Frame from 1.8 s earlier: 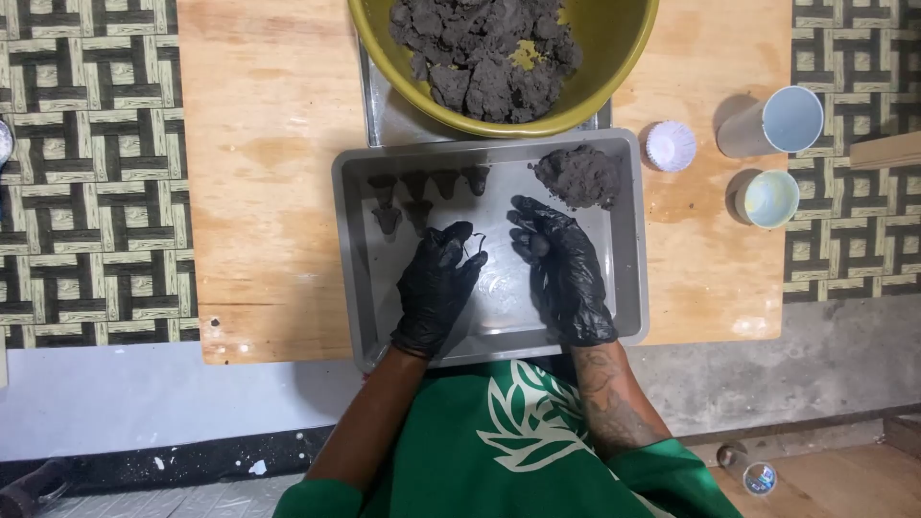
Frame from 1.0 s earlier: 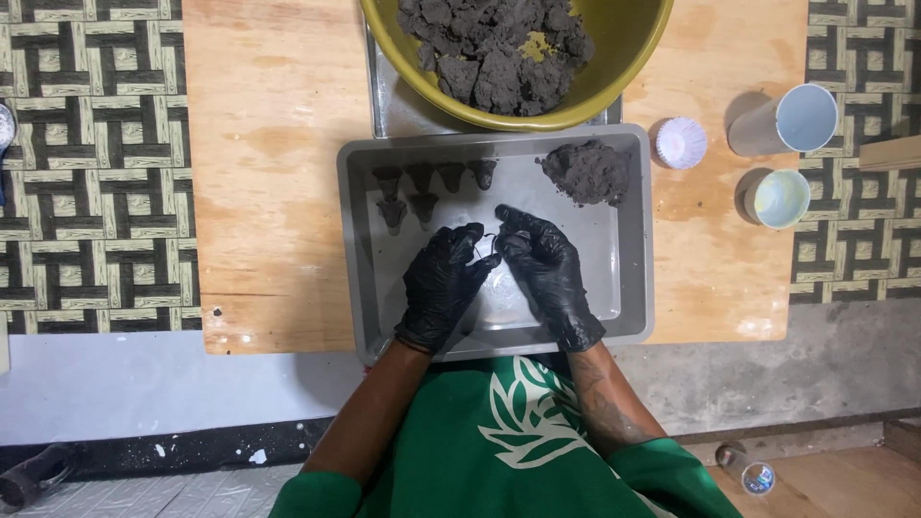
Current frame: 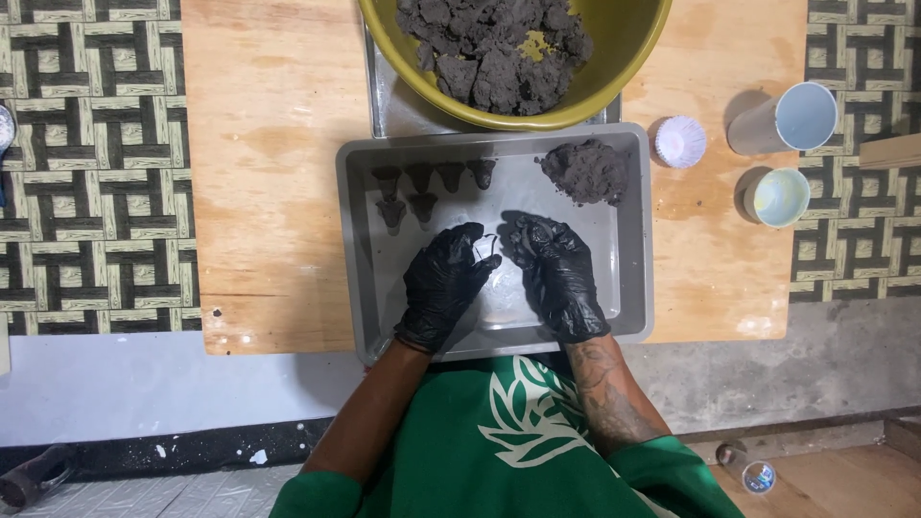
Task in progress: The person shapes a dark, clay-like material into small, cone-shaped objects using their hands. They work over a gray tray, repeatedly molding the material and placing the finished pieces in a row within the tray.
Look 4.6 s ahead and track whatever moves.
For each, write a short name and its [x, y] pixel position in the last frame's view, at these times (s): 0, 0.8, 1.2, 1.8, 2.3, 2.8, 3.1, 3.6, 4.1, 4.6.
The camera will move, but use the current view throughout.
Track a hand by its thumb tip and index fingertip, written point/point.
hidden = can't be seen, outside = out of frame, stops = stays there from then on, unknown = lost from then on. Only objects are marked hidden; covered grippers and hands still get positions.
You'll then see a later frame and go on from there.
right hand: [526, 220]/[529, 213] [527, 215]/[524, 204] [528, 218]/[526, 207] [530, 221]/[536, 202] [552, 205]/[530, 193] [528, 218]/[524, 200] [528, 218]/[528, 204] [547, 213]/[544, 203] [539, 212]/[529, 201] [532, 221]/[528, 203]

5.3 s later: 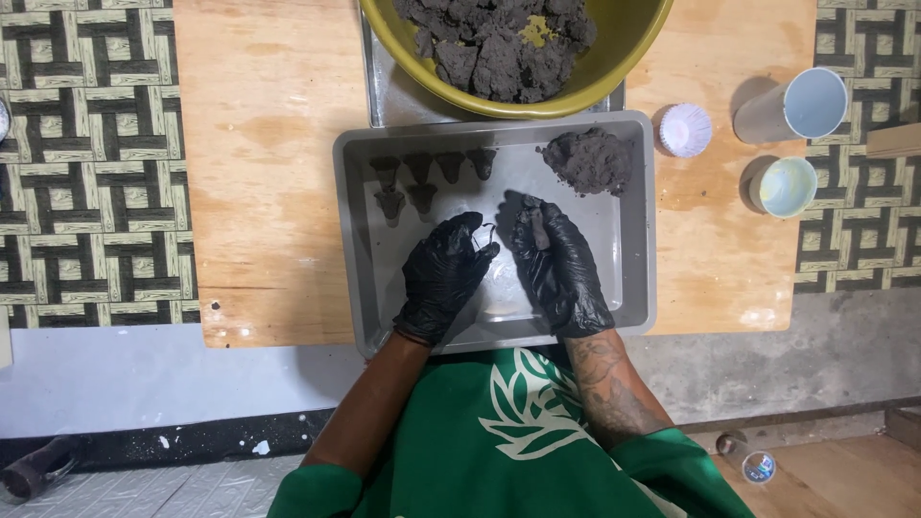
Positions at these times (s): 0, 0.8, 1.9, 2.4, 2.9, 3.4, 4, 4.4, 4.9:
small lump of dark clay: [538, 227] [538, 216] [535, 207] [526, 212] [538, 209] [524, 243] [502, 243] stops
right hand: [538, 205]/[530, 195] [546, 201]/[529, 179] [530, 211]/[530, 180] [506, 218]/[519, 187] [552, 196]/[534, 183] [486, 228]/[498, 211] [479, 241]/[485, 216] stops

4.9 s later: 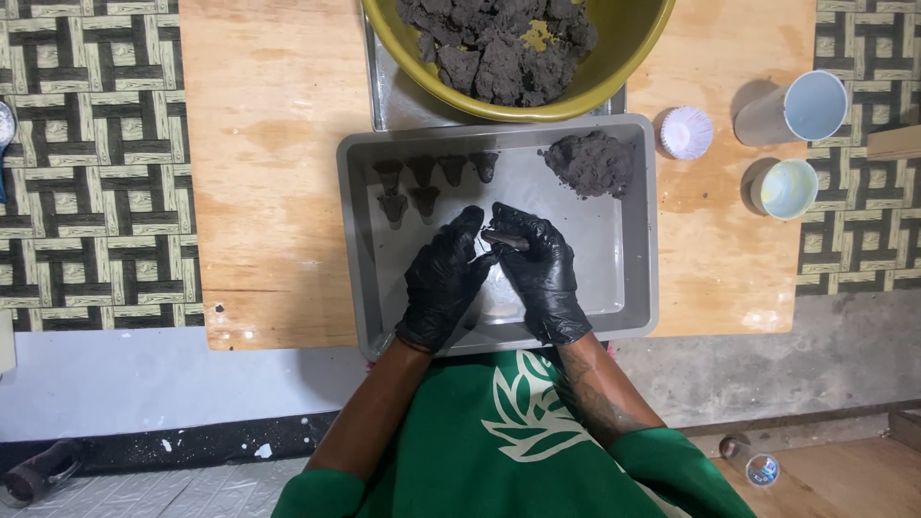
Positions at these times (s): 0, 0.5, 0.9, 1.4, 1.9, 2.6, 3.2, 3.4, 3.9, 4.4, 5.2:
small lump of dark clay: [508, 240] [514, 239] [509, 241] [509, 240] [521, 236] [531, 227] [517, 233] [512, 236] [509, 244] [507, 231] [517, 224]
left hand: [497, 251]/[484, 223] [489, 276]/[489, 255] [495, 266]/[483, 246] [505, 246]/[485, 224] [491, 256]/[476, 238] [492, 249]/[499, 225] [473, 240]/[473, 215] [475, 237]/[473, 215] [489, 251]/[478, 244] [481, 241]/[481, 216] [489, 245]/[485, 230]
right hand: [481, 241]/[494, 221] [490, 237]/[503, 215] [498, 246]/[504, 216] [499, 244]/[505, 216] [503, 240]/[514, 210] [510, 221]/[527, 192] [496, 235]/[506, 215] [497, 233]/[507, 222] [493, 244]/[496, 230] [495, 237]/[505, 212] [499, 216]/[515, 204]

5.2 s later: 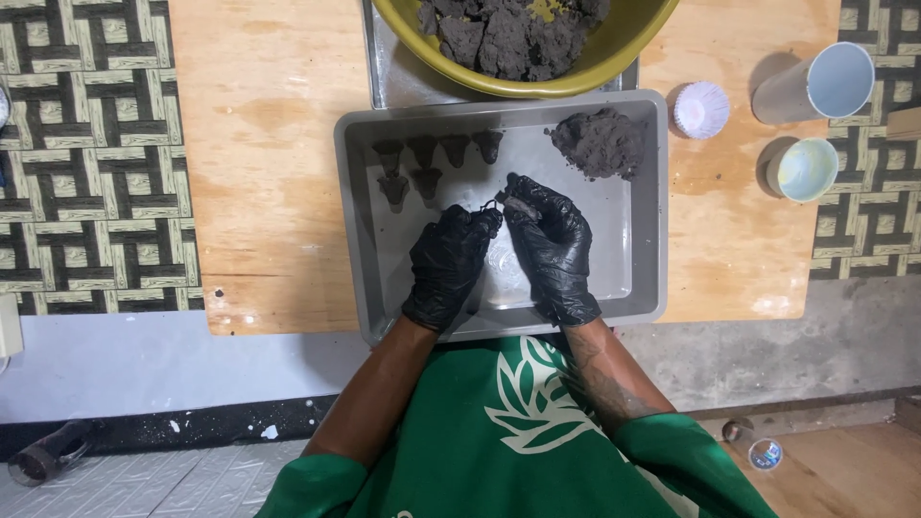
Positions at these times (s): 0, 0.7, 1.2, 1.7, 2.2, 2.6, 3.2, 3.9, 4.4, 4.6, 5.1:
left hand: [492, 230]/[488, 214] [498, 226]/[468, 217] [494, 234]/[464, 209] [482, 231]/[480, 217] [498, 228]/[505, 202] [503, 238]/[496, 205] [492, 234]/[472, 198] [497, 228]/[480, 199] [519, 226]/[482, 194] [501, 236]/[499, 213] [497, 232]/[479, 199]
right hand: [502, 200]/[519, 187] [489, 211]/[501, 192] [490, 211]/[496, 190] [498, 208]/[500, 197] [520, 197]/[528, 179] stops

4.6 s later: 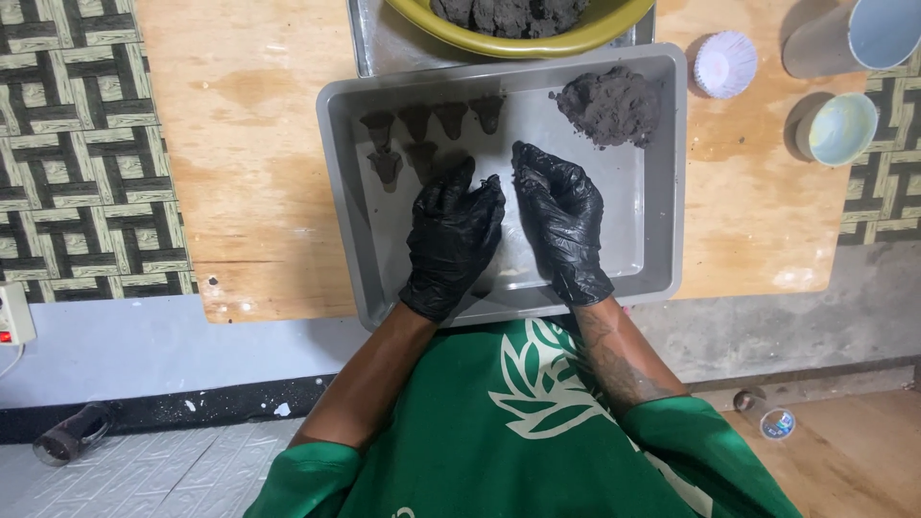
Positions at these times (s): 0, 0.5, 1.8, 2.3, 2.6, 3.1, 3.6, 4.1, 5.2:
left hand: [503, 212]/[500, 188] [498, 210]/[477, 174] [500, 210]/[505, 183] [494, 209]/[495, 184] [494, 207]/[496, 177] [485, 212]/[484, 190] [474, 222]/[474, 194] [481, 210]/[464, 183] [506, 209]/[488, 181]

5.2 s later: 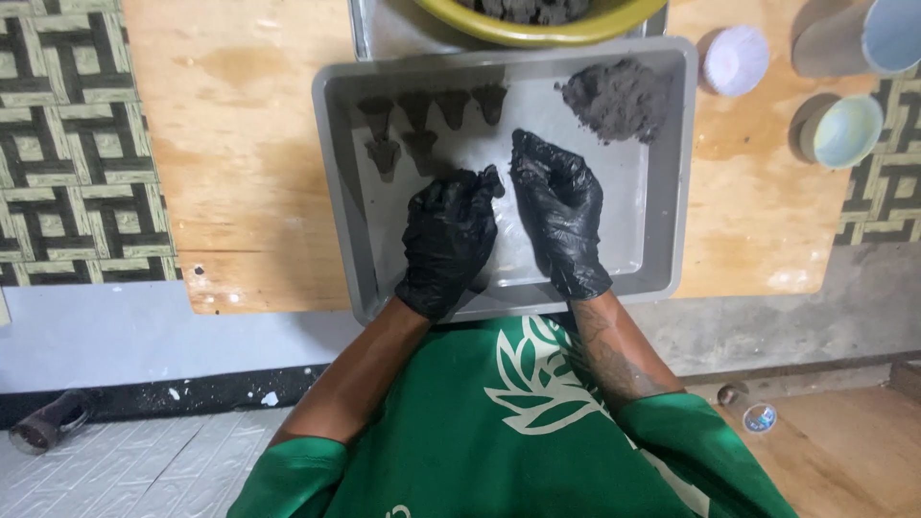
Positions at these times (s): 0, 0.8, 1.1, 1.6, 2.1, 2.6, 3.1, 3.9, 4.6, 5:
small lump of dark clay: [532, 167] [530, 171] [534, 170] hidden hidden hidden hidden [573, 138] stops
left hand: [507, 204]/[490, 174] [511, 192]/[488, 171] [508, 192]/[500, 166] [492, 197]/[470, 146] [490, 205]/[492, 174] [491, 209]/[463, 148] [504, 193]/[500, 162] [495, 193]/[476, 164] [472, 184]/[473, 177] [475, 181]/[464, 173]
right hand: [516, 156]/[526, 144] [512, 156]/[522, 148] [514, 152]/[527, 145] [501, 169]/[510, 156] [493, 173]/[501, 160] [502, 173]/[506, 165] [529, 145]/[535, 146] [465, 231]/[486, 157] [472, 232]/[489, 151] [477, 247]/[477, 166]

